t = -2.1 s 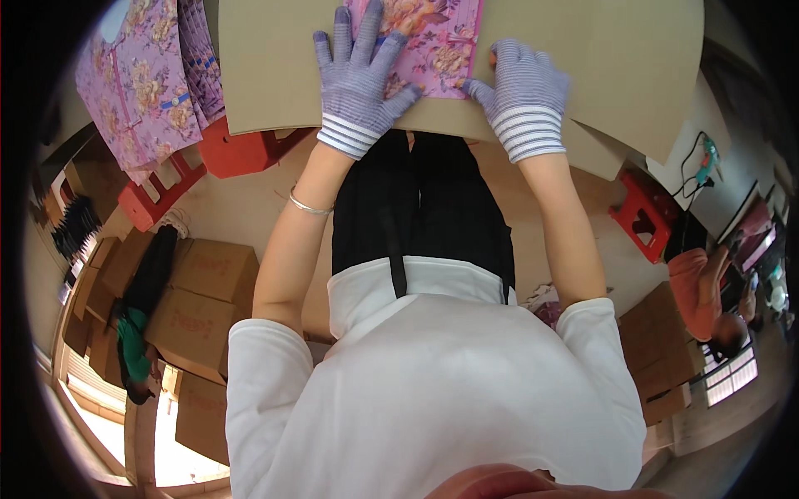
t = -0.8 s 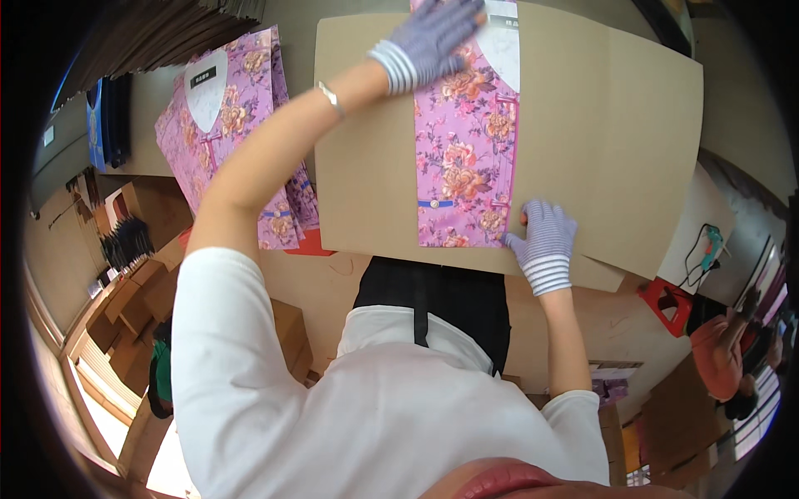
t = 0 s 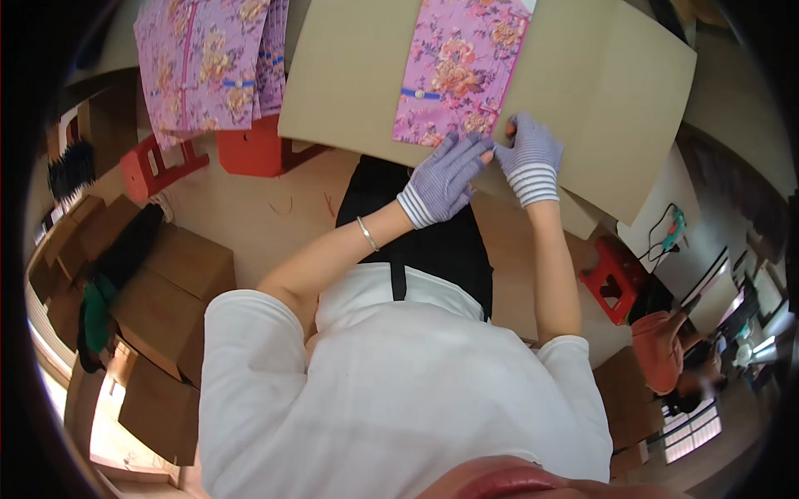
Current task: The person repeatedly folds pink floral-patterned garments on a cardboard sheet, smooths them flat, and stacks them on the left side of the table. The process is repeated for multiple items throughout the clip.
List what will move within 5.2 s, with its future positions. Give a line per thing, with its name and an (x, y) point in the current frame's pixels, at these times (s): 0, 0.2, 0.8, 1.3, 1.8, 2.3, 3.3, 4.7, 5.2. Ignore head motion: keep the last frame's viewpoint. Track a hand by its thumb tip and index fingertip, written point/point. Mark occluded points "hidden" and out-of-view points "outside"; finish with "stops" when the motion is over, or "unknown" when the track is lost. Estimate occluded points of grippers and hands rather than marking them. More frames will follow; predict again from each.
pink floral paper garment: (487, 62) (482, 72) (473, 86) (476, 88) (486, 85) (501, 66) (512, 46) (508, 59) (506, 62)
left hand: (466, 185)/(490, 149) (453, 161)/(474, 127) (403, 14)/(430, 21) (374, 115)/(382, 122) (475, 77)/(481, 46) (467, 72)/(479, 53) (500, 45)/(514, 14) (485, 33)/(495, 10) (492, 43)/(504, 28)
right hand: (489, 150)/(510, 134) (486, 147)/(508, 131) (484, 140)/(507, 125) (484, 139)/(508, 124) (618, 163)/(638, 154) (636, 86)/(644, 66) (524, 54)/(555, 44) (531, 28)/(563, 16) (507, 104)/(523, 68)

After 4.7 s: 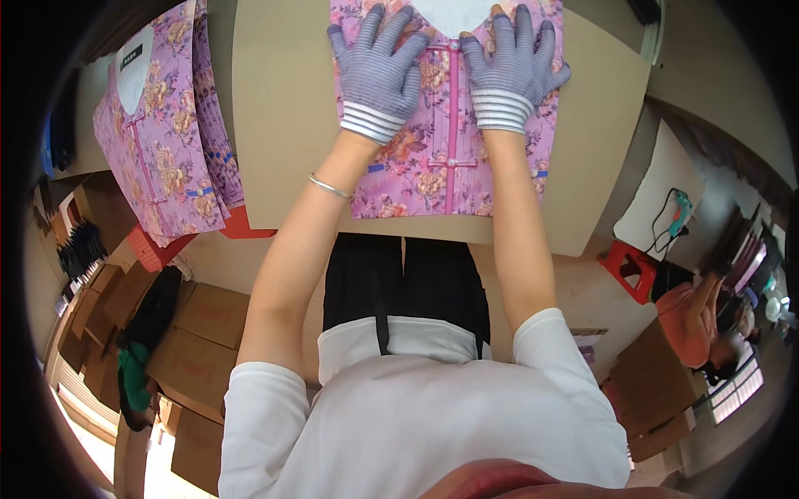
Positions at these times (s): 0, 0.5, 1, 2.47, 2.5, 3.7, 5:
pink floral paper garment: (449, 90) (449, 94) (449, 99) (454, 128) (449, 129) (220, 84) hidden
stack of pink floral paper garments: (162, 131) (162, 131) (162, 131) (162, 131) (162, 131) (177, 128) (82, 105)
left hand: (416, 69)/(419, 38) (427, 77)/(436, 55) (422, 77)/(437, 59) (357, 134)/(332, 109) (357, 146)/(333, 123) (182, 142)/(188, 132) (102, 178)/(83, 139)
right hand: (468, 43)/(501, 16) (462, 139)/(470, 94) outside (570, 135)/(573, 126) (557, 141)/(562, 134) (238, 66)/(280, 46) (177, 36)/outside

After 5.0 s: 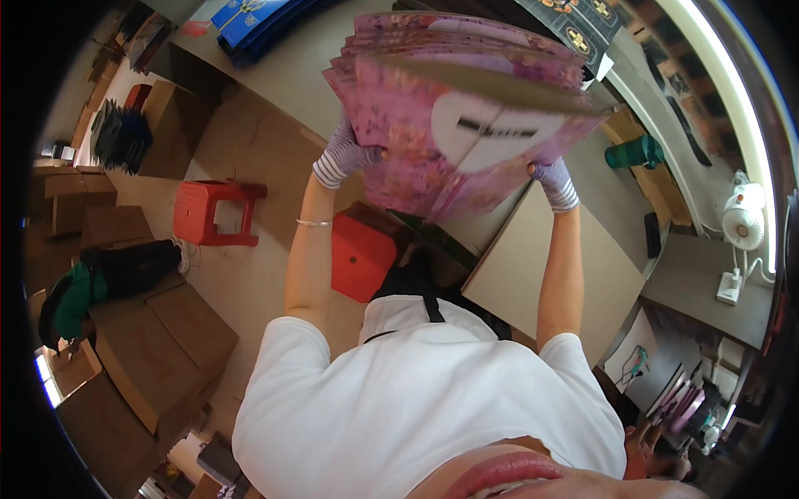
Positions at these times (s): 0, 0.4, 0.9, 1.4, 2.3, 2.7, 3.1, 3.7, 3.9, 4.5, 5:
stack of pink floral paper garments: (462, 115) (458, 127) (482, 126) (478, 118) (490, 126) (483, 136) (486, 132) (463, 158) (437, 175) (435, 181) (428, 176)
left hand: (385, 158)/(365, 97) (392, 149)/(370, 121) (412, 161)/(388, 96) (420, 139)/(383, 69) (413, 150)/(383, 75) (419, 135)/(395, 83) (424, 140)/(390, 75) (405, 107)/(377, 112) (393, 131)/(369, 137) (401, 128)/(379, 128) (375, 111)/(373, 110)
right hand: (523, 170)/(529, 137) (523, 168)/(539, 146) (558, 182)/(573, 138) (615, 133)/(630, 82) (651, 80)/(616, 51) (593, 119)/(565, 102) (582, 134)/(553, 124) (552, 110)/(531, 120) (526, 140)/(507, 151) (479, 198)/(484, 192) (471, 194)/(479, 191)

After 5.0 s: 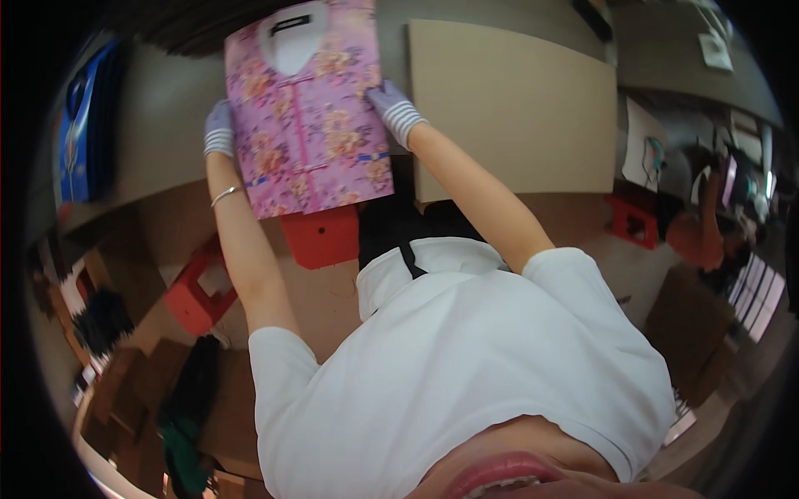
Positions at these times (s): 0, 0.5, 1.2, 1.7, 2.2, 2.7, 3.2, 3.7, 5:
pink floral paper garment: (514, 110) (511, 114) (556, 114) (522, 108) (552, 122) (497, 106) (516, 113) (502, 120) (541, 127)
left hand: (225, 101)/(227, 101) (464, 163)/(455, 135) (446, 161)/(439, 135) (437, 162)/(431, 136) (368, 113)/(347, 111) (369, 111)/(360, 103) (397, 158)/(392, 149) (393, 149)/(386, 146) (490, 125)/(470, 89)
right hand: (364, 90)/(373, 81) (588, 122)/(600, 123) (636, 149)/(637, 147) (600, 131)/(612, 120) (652, 151)/(652, 147) outside unknown

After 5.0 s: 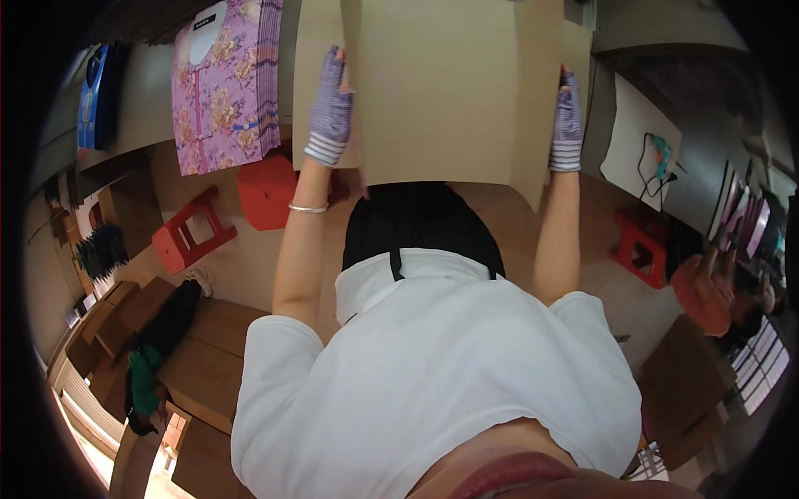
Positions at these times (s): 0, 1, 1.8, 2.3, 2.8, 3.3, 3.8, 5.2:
pink floral paper garment: (443, 87) (432, 94) (449, 112) (447, 114) (448, 116) (446, 98) (451, 67) (438, 90)
left hand: (368, 87)/(352, 52) (327, 53)/(317, 32) (446, 89)/(447, 56) (435, 132)/(436, 96) (435, 134)/(436, 97) (436, 144)/(441, 105) (426, 77)/(451, 43) (426, 145)/(430, 104)
right hand: (541, 81)/(547, 63) (517, 109)/(521, 75) (462, 116)/(470, 108) (464, 115)/(469, 111) (464, 115)/(470, 111) (464, 132)/(480, 115) (464, 145)/(480, 127) (444, 160)/(447, 147)

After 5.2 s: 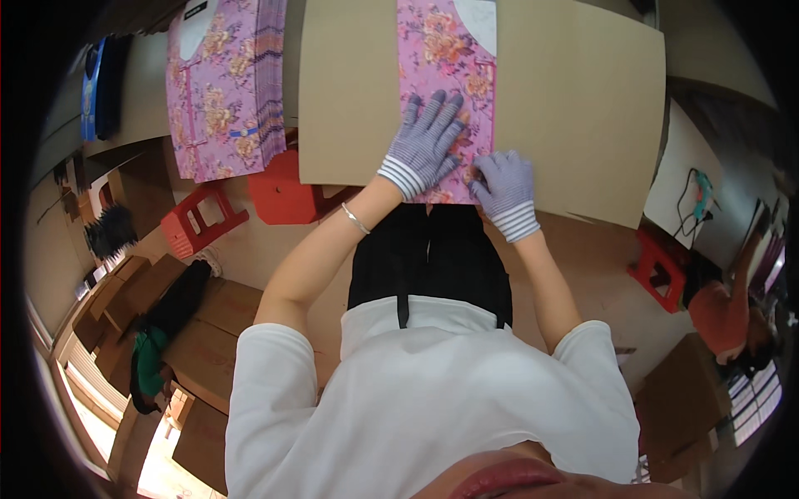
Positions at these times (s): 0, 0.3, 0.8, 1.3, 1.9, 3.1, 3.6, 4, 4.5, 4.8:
pink floral paper garment: (474, 97) (479, 98) (488, 108) (491, 107) (490, 102) (487, 96) (482, 99) (480, 117) (479, 96) (241, 96)
left hand: (455, 160)/(464, 114) (454, 60)/(455, 16) (470, 81)/(469, 43) (466, 101)/(469, 68) (466, 107)/(480, 77) (466, 112)/(479, 81) (459, 117)/(473, 88) (448, 109)/(463, 81) (408, 150)/(390, 133) (198, 168)/(180, 152)
right hand: (475, 181)/(480, 167) (475, 184)/(480, 170) (655, 152)/(663, 149) (519, 97)/(556, 62) (505, 97)/(528, 72) (501, 74)/(522, 52) (524, 47)/(521, 15) (516, 88)/(515, 48) (528, 181)/(542, 150) (535, 154)/(543, 123)

